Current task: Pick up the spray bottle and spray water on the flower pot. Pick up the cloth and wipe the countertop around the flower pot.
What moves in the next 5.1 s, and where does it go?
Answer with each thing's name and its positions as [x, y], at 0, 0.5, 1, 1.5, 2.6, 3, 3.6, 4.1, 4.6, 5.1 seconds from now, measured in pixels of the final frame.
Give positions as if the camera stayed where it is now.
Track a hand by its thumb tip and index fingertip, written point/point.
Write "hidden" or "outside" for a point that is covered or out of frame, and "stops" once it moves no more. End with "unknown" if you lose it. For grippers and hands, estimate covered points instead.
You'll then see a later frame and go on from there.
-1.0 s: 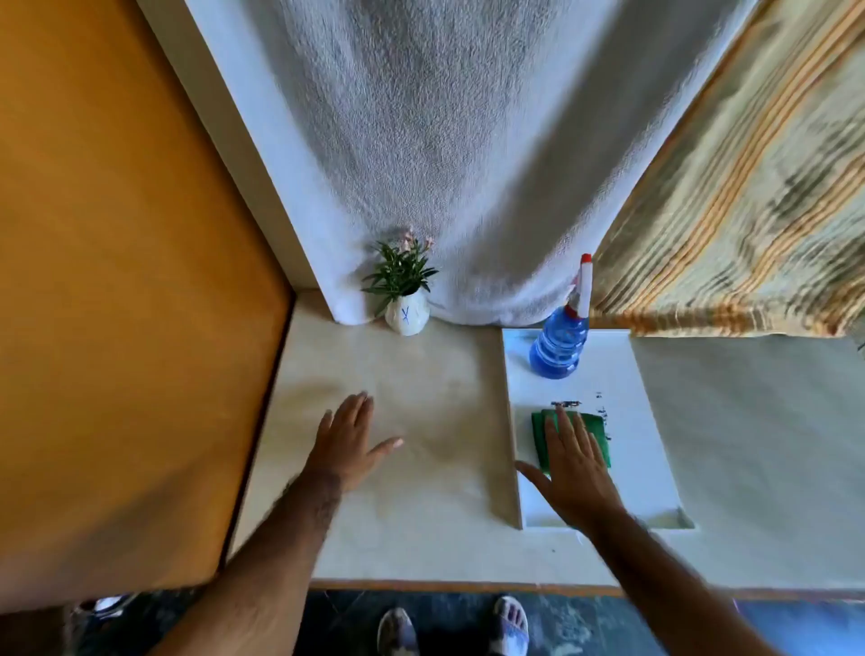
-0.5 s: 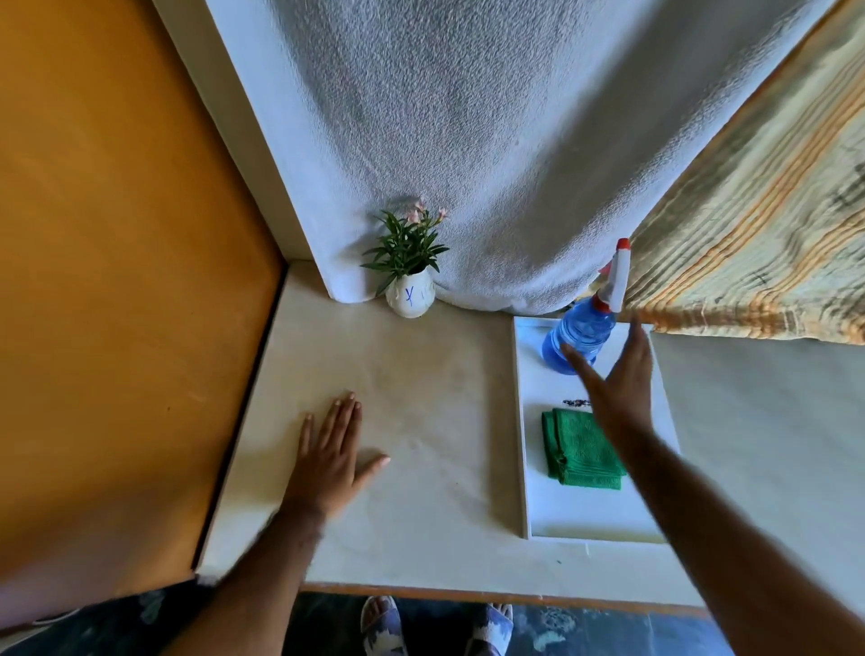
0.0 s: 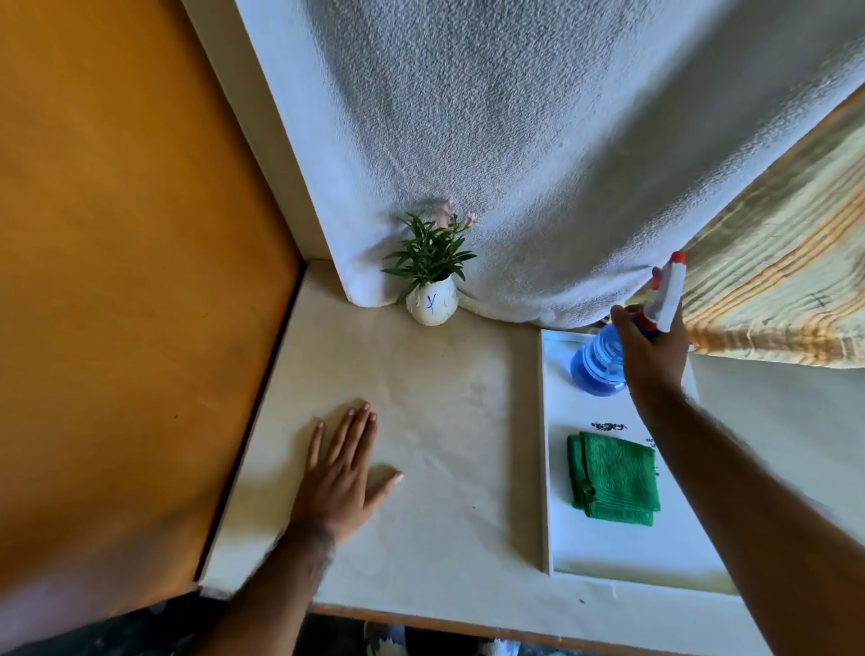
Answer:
blue spray bottle: [616, 349] [504, 405] [470, 422] [469, 423] [621, 355] [636, 353] stops
folded green cloth: [614, 476] [614, 476] [614, 476] [614, 476] [614, 476] [614, 476] [608, 469] [524, 428] [417, 323] [417, 343]
right hand: [617, 311]/[634, 301] [481, 362]/[479, 344] [436, 346]/[444, 364] [444, 352]/[448, 368] [630, 304]/[637, 306] [617, 338]/[663, 318] [625, 520]/[601, 462] [557, 449]/[527, 412] [434, 329]/[418, 314] [439, 345]/[420, 338]

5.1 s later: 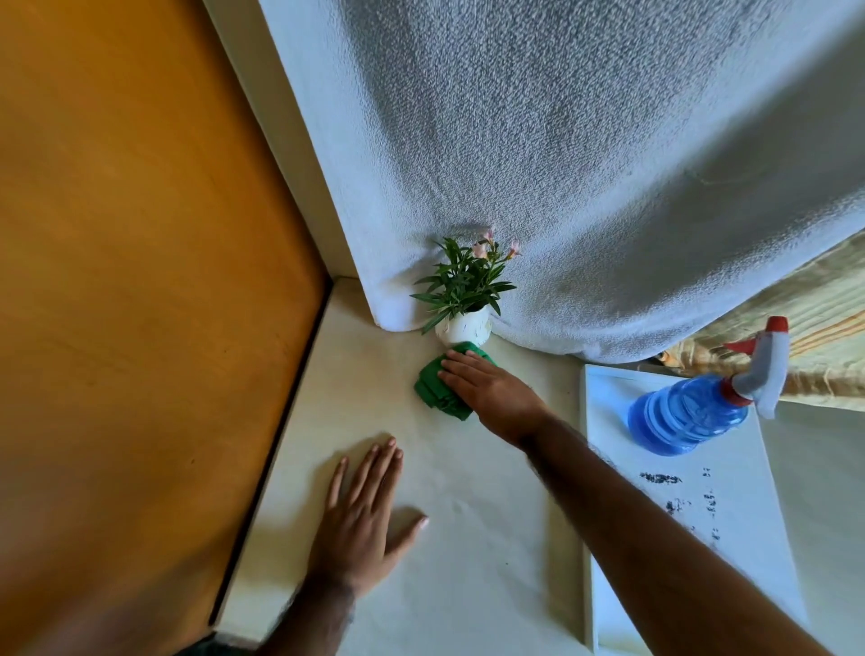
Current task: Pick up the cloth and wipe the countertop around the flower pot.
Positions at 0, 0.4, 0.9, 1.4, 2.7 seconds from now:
folded green cloth: [450, 380] [440, 359] [451, 382] [443, 374] [655, 539]
right hand: [474, 383]/[452, 371] [464, 362]/[437, 348] [494, 398]/[454, 369] [476, 377]/[439, 367] [681, 585]/[659, 518]

